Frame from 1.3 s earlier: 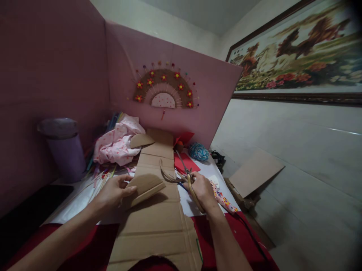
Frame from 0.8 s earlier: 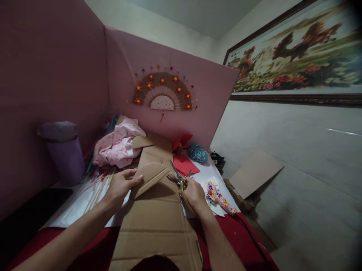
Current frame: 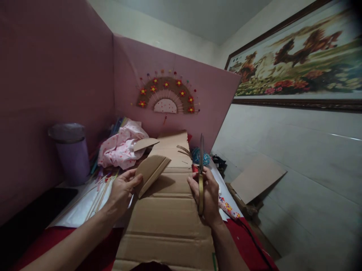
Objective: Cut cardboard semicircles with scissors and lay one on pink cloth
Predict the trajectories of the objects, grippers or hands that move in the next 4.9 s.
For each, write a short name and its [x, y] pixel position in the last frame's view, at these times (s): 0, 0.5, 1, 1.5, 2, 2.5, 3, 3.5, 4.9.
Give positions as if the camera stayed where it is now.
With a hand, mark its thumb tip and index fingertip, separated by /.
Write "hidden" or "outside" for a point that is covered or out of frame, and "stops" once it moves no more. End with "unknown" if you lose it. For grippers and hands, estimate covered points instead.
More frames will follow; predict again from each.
gold-handled scissors: [201, 169] [188, 172] [180, 185] [186, 187] [184, 167] [187, 169] [184, 173] [185, 173] [191, 172]
cardboard semicircle: [152, 172] [151, 169] [149, 174] [153, 167] [153, 148] [153, 150] [151, 150] [157, 186] [161, 190]
long cardboard sheet: [169, 188] [162, 183] [159, 188] [160, 180] [160, 159] [160, 160] [161, 159] [162, 156] [163, 155]
thin curved cardboard scrap: [184, 151] [186, 155] [187, 168] stops
left hand: [146, 176]/[143, 170] [147, 172]/[143, 169] [147, 175]/[143, 173] [147, 168]/[144, 164] [148, 150]/[145, 146] [149, 151]/[146, 148] [148, 150]/[144, 147] [155, 177]/[154, 176] [151, 176]/[148, 177]
right hand: [190, 177]/[194, 170] [186, 182]/[185, 174] [180, 201]/[179, 191] [183, 203]/[183, 190] [181, 180]/[181, 168] [180, 178]/[184, 173] [178, 185]/[182, 177] [180, 186]/[183, 176] [184, 183]/[187, 174]

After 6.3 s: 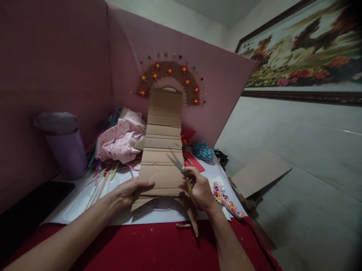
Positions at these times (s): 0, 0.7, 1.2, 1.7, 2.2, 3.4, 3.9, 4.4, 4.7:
gold-handled scissors: [186, 173] [176, 181] [174, 183] [171, 185] [172, 184] [181, 176] [212, 180] [204, 256] [192, 240]
cardboard semicircle: [163, 184] [161, 187] [161, 189] [159, 190] [159, 189] [160, 185] [163, 184] [164, 185] [166, 186]
right hand: [182, 183]/[183, 171] [178, 193]/[176, 177] [174, 191]/[172, 178] [173, 192]/[169, 180] [171, 195]/[170, 178] [179, 186]/[178, 173] [209, 189]/[196, 183] [217, 247]/[189, 267] [203, 226]/[177, 245]

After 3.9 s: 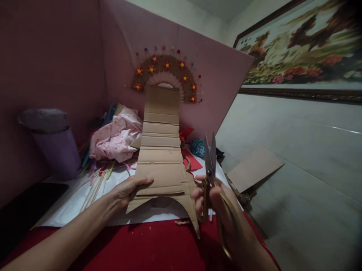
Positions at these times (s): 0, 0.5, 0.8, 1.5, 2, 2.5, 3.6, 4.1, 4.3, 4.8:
gold-handled scissors: [210, 178] [203, 253] [191, 238] [189, 228] [193, 214] [190, 211] [186, 191] [179, 191] [176, 185] [170, 186]
cardboard semicircle: [161, 183] [162, 183] [164, 184] [166, 185] [166, 184] [161, 181] [152, 178] [143, 180] [143, 179] [137, 183]
long cardboard sheet: [160, 145] [160, 145] [161, 144] [160, 145] [158, 143] [155, 143] [154, 140] [149, 140] stops
left hand: [155, 181]/[156, 177] [156, 182]/[157, 177] [157, 182]/[158, 177] [160, 183]/[160, 179] [160, 182]/[160, 178] [156, 179]/[156, 175] [146, 174]/[148, 170] [135, 175]/[136, 168] [135, 176]/[137, 169] [127, 177]/[134, 170]
right hand: [208, 188]/[194, 181] [216, 245]/[188, 264] [201, 224]/[176, 243] [197, 226]/[175, 238] [204, 208]/[180, 221] [199, 202]/[180, 216] [192, 187]/[183, 203] [181, 195]/[184, 208] [183, 186]/[182, 206] [174, 198]/[179, 200]

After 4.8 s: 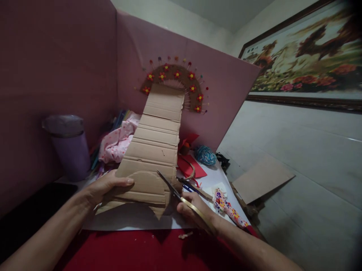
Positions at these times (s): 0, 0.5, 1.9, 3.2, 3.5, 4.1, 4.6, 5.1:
gold-handled scissors: [175, 193] [173, 187] [169, 188] [171, 192] [174, 209] [177, 214] [177, 213] [177, 211]
cardboard semicircle: [143, 187] [143, 188] [141, 191] [140, 196] [142, 209] [151, 206] stops
long cardboard sheet: [154, 146] [155, 145] [154, 147] [160, 144] [171, 149] [177, 175] stops
left hand: [134, 181]/[140, 174] [133, 181]/[139, 173] [131, 184]/[135, 176] [128, 190]/[137, 183] [127, 198]/[140, 189] [144, 190]/[152, 183] [122, 170]/[112, 169] [145, 181]/[150, 184]
right hand: [180, 206]/[183, 208] [179, 193]/[181, 202] [168, 203]/[180, 199] [165, 212]/[175, 198] [167, 235]/[184, 228] [171, 225]/[181, 234] [175, 221]/[179, 233] [174, 219]/[179, 229]

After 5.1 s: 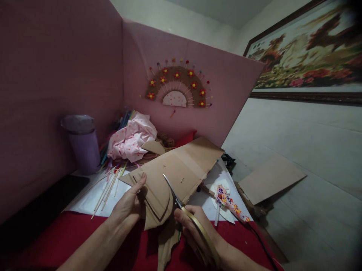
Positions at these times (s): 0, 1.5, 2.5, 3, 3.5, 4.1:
gold-handled scissors: [178, 202] [174, 199] [180, 198] [176, 195] [169, 199] [174, 191]
cardboard semicircle: [155, 194] [153, 194] [148, 192] [147, 191] [144, 192] [139, 192]
long cardboard sheet: [178, 171] [176, 168] [174, 168] [173, 165] [172, 166] [172, 168]
left hand: [149, 175]/[153, 177] [152, 180]/[151, 176] [149, 179]/[151, 177] [147, 177]/[150, 176] [144, 180]/[147, 177] [141, 178]/[143, 177]
right hand: [175, 208]/[180, 219] [178, 205]/[178, 222] [188, 185]/[177, 218] [182, 187]/[172, 212] [169, 207]/[170, 214] [179, 183]/[173, 205]

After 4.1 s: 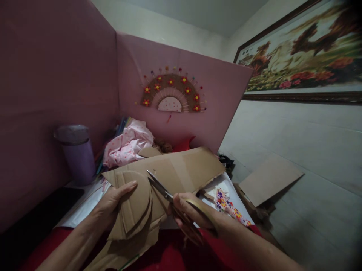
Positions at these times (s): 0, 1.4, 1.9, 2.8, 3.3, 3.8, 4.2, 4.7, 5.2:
gold-handled scissors: [171, 199] [165, 187] [167, 187] [158, 190] [159, 193] [158, 187] [157, 191] [150, 184] [147, 180]
cardboard semicircle: [135, 202] [131, 193] [128, 192] [129, 195] [130, 196] [131, 200] [126, 205] [122, 207] [117, 210]
long cardboard sheet: [169, 175] [166, 170] [165, 169] [165, 172] [168, 174] [172, 172] [175, 172] [176, 172] [171, 170]
left hand: [138, 186]/[139, 185] [136, 178]/[136, 176] [135, 177]/[136, 177] [136, 180]/[136, 180] [137, 180]/[137, 179] [139, 184]/[140, 183] [136, 187]/[135, 188] [134, 190]/[134, 188] [131, 191]/[133, 187]
right hand: [176, 190]/[171, 214] [162, 193]/[170, 200] [174, 180]/[175, 208] [163, 196]/[163, 204] [152, 206]/[162, 206] [158, 195]/[157, 199] [150, 204]/[158, 202] [147, 197]/[155, 198] [143, 191]/[148, 192]

